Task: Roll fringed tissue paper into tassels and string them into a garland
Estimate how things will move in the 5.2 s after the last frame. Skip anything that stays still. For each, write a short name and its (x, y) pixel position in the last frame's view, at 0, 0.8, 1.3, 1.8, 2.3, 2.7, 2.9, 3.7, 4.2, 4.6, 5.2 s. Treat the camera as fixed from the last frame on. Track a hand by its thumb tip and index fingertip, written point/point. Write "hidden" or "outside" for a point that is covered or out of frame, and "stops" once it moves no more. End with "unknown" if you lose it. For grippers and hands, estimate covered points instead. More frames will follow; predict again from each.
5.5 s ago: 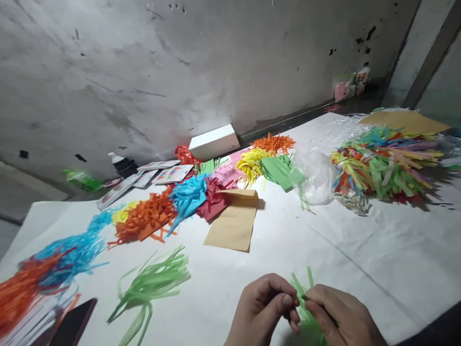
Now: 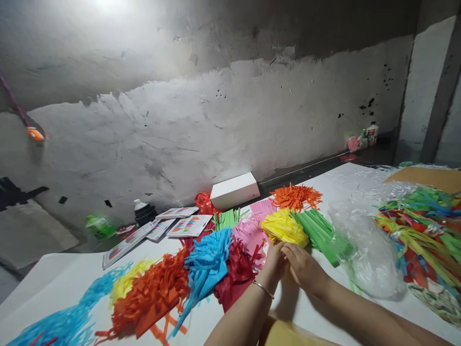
stack of yellow fringed tissue: (285, 230) (285, 228) (284, 228) (286, 235) (254, 192) (277, 225) (286, 241) (291, 245) stops
yellow fringed tissue sheet: hidden hidden hidden hidden (312, 262) (350, 306) (362, 311) outside outside outside outside
left hand: (288, 237)/(288, 235) (303, 245)/(300, 244) (305, 245)/(304, 241) (288, 224)/(286, 220) (240, 183)/(236, 181) (281, 233)/(278, 229) (300, 272)/(293, 249) outside unknown
right hand: (284, 259)/(282, 252) (302, 247)/(303, 250) (299, 250)/(302, 254) (301, 252)/(304, 255) (337, 286)/(331, 296) (405, 323)/(387, 316) (404, 318)/(385, 312) unknown

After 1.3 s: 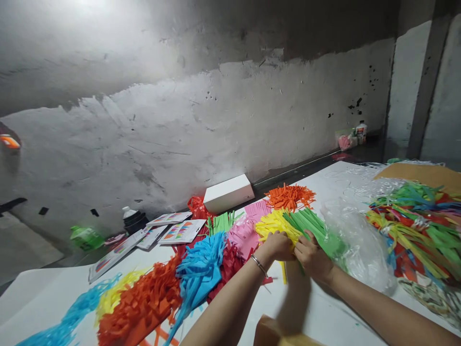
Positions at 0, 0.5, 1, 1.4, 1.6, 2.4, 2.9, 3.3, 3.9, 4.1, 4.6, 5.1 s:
stack of yellow fringed tissue: (278, 229) (279, 236) (246, 194) (271, 226) (279, 242) (285, 246) stops
yellow fringed tissue sheet: hidden hidden (305, 263) (342, 305) (353, 311) outside outside outside outside outside outside outside
left hand: (299, 245)/(297, 241) (281, 225)/(279, 221) (231, 185)/(227, 183) (274, 234)/(272, 231) (293, 274)/(287, 251) outside unknown
right hand: (293, 251)/(296, 254) (295, 253)/(297, 255) (329, 286)/(324, 296) (394, 319)/(377, 314) (393, 314)/(375, 310) unknown

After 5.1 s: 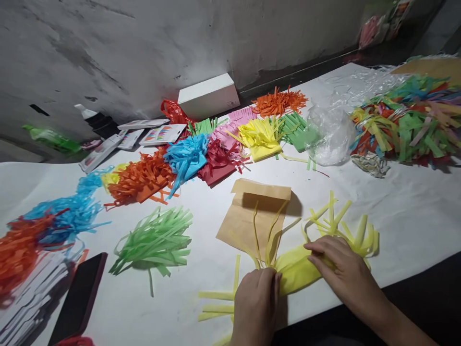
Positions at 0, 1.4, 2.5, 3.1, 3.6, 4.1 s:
yellow fringed tissue sheet: (295, 269) (299, 281) (302, 284) (300, 287) (306, 294) (308, 293)
left hand: (272, 274)/(276, 282) (276, 278)/(281, 290) (282, 286)/(287, 294) (286, 285)/(292, 286) (293, 290)/(291, 302) (285, 286)/(292, 295)
right hand: (312, 252)/(305, 249) (320, 269)/(320, 282) (328, 278)/(320, 284) (312, 286)/(304, 295) (331, 292)/(317, 297) (328, 284)/(327, 292)

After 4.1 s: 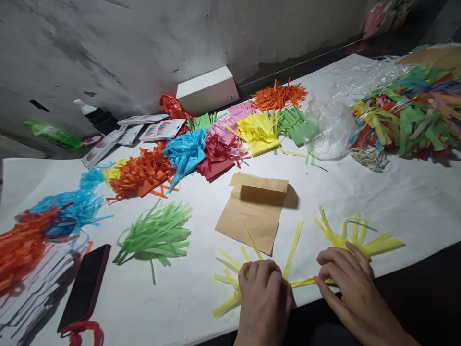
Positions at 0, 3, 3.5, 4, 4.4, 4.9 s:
yellow fringed tissue sheet: (303, 283) hidden hidden (327, 290) (311, 296) (321, 305)
left hand: (280, 276)/(287, 285) (322, 152)/(318, 150) (344, 130)/(328, 137) (305, 255)/(303, 263) (301, 298)/(299, 298) (312, 321)/(308, 313)

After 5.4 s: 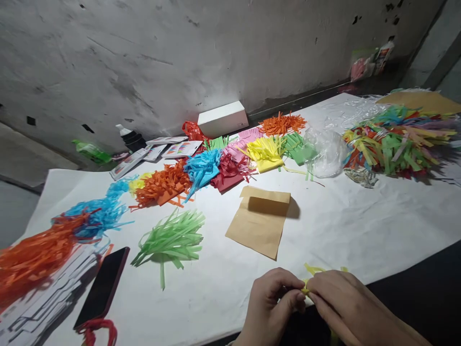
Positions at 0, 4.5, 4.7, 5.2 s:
brown paper envelope: (260, 221) (277, 208) (284, 202) (284, 202)
yellow fringed tissue sheet: (314, 288) (209, 231) stops
bunch of pink fringed tissue: (237, 150) (237, 150) (237, 150) (229, 157)
left hand: (302, 292)/(306, 292) (242, 176)/(239, 179) (238, 180)/(236, 183) (229, 172)/(231, 166)
right hand: (316, 292)/(314, 309) (270, 202)/(265, 206) (243, 167)/(244, 169) (228, 154)/(227, 148)

